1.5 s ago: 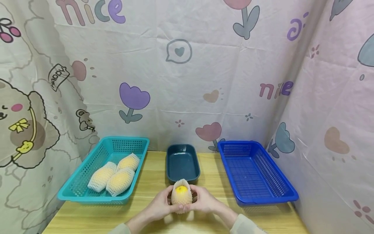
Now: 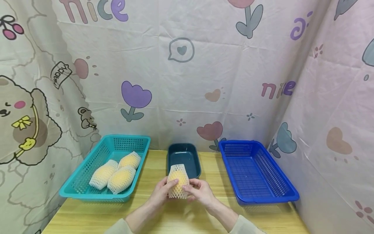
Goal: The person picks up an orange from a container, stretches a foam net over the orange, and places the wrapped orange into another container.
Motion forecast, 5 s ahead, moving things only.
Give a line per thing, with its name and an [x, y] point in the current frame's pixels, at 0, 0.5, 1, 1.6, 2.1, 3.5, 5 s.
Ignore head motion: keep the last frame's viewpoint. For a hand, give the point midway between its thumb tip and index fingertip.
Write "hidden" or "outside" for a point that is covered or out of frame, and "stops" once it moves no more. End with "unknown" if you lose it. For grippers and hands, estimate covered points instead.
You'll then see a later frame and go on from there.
orange in white foam net: [178, 181] [175, 182] [173, 180] [168, 176] [146, 158] [114, 145] [117, 153]
left hand: [173, 180] [175, 182] [171, 181] [165, 175] [142, 158] [106, 146] [109, 155]
right hand: [179, 188] [178, 189] [178, 188] [176, 185] [178, 186] [137, 186] [126, 196]

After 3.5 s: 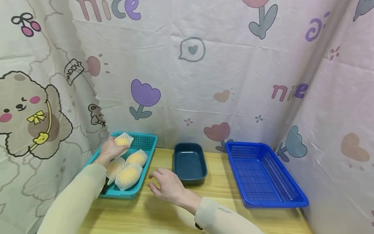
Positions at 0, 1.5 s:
orange in white foam net: [122, 142] [125, 151]
left hand: [114, 143] [117, 152]
right hand: [144, 184] [134, 194]

